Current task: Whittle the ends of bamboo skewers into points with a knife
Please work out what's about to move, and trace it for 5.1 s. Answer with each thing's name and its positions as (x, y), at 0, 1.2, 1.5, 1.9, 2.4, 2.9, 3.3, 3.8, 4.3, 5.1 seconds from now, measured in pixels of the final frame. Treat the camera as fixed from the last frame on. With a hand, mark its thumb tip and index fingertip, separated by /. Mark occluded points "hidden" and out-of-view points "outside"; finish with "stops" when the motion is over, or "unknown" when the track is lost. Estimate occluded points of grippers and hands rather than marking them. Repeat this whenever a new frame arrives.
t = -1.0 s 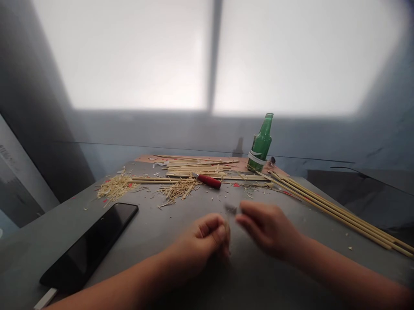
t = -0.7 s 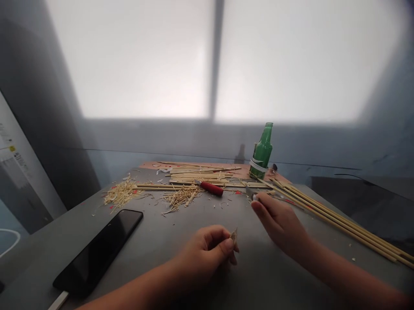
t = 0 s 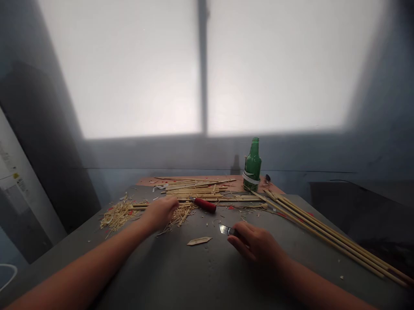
red-handled utility knife: (232, 232) (232, 235) (231, 235) (241, 229) (255, 248) (271, 259) outside outside outside outside
round bamboo skewer: hidden (142, 176) (150, 175) (199, 261) (210, 276) (186, 263) (191, 267) (193, 280) (189, 291) (190, 298)
left hand: (182, 214)/(181, 205) (145, 186)/(161, 187) (161, 185)/(160, 179) (203, 270)/(206, 244) (220, 271)/(224, 281) (223, 257)/(234, 267) (208, 274)/(210, 292) outside/(228, 301) outside outside
right hand: (230, 237)/(236, 243) (227, 239)/(232, 243) (227, 241)/(231, 242) (237, 231)/(229, 230) (228, 241)/(229, 235) (241, 255)/(241, 253) outside/(234, 294) outside outside outside

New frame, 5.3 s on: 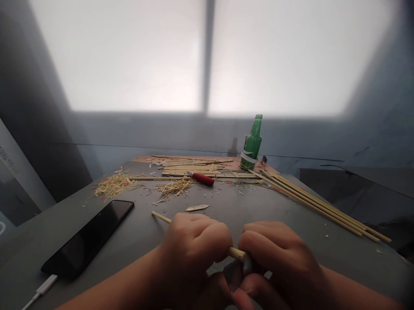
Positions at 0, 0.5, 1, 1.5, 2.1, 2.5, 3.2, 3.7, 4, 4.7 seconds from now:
red-handled utility knife: (239, 272) (243, 272) (245, 257) (246, 258) (248, 254) (262, 245) (275, 240) (285, 243) (293, 219) (271, 203)
round bamboo skewer: (197, 234) (197, 237) (196, 231) (196, 232) (197, 231) (185, 211) (197, 220) (205, 230) (206, 230) (206, 216)
left hand: outside/(217, 274) (268, 307)/(214, 276) (254, 274)/(235, 247) (223, 235)/(231, 252) (224, 234)/(232, 249) (205, 211)/(219, 216) (224, 230)/(233, 243) (235, 249)/(238, 246) (223, 239)/(225, 250) (222, 227)/(226, 226)
right hand: (247, 289)/(260, 287) (254, 287)/(261, 277) (250, 265)/(257, 270) (253, 268)/(257, 273) (252, 262)/(258, 268) (237, 229)/(255, 251) (235, 237)/(241, 250) (238, 236)/(249, 261) (248, 217)/(253, 237) (241, 200)/(241, 210)

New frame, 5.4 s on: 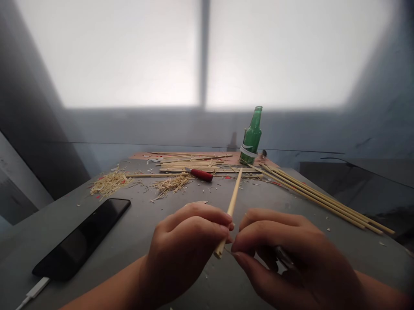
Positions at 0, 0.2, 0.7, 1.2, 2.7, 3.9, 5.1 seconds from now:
red-handled utility knife: (283, 257) (288, 278) (273, 191) (277, 195) (244, 206) (233, 232) (222, 229)
round bamboo skewer: (231, 209) (231, 206) (226, 204) (207, 179) (211, 250) (213, 249) (215, 234)
left hand: (229, 237)/(232, 243) (228, 241)/(229, 242) (214, 220)/(216, 230) (182, 174)/(172, 182) (201, 269)/(215, 247) (195, 262)/(215, 234) (200, 271)/(215, 237)
right hand: (244, 252)/(238, 268) (238, 262)/(232, 258) (246, 185)/(248, 197) (251, 169)/(247, 171) (246, 211)/(236, 203) (242, 243)/(222, 241) (236, 239)/(213, 236)

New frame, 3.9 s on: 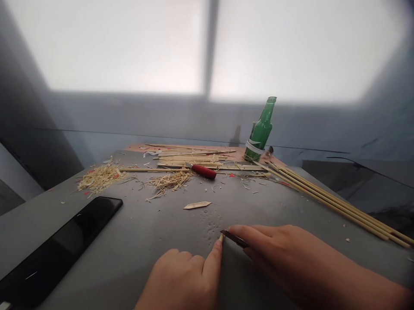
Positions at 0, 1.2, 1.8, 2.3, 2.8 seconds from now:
red-handled utility knife: (242, 242) (228, 237) (223, 235) stops
round bamboo skewer: (218, 260) (220, 241) (217, 241) (218, 245) (218, 247)
left hand: (197, 276)/(220, 242) (202, 285)/(219, 244) (200, 287)/(219, 242) (211, 269)/(222, 261) (218, 265)/(226, 251)
right hand: (253, 256)/(229, 252) (246, 250)/(218, 244) (247, 249)/(216, 230) (248, 251)/(217, 233) (249, 252)/(224, 243)

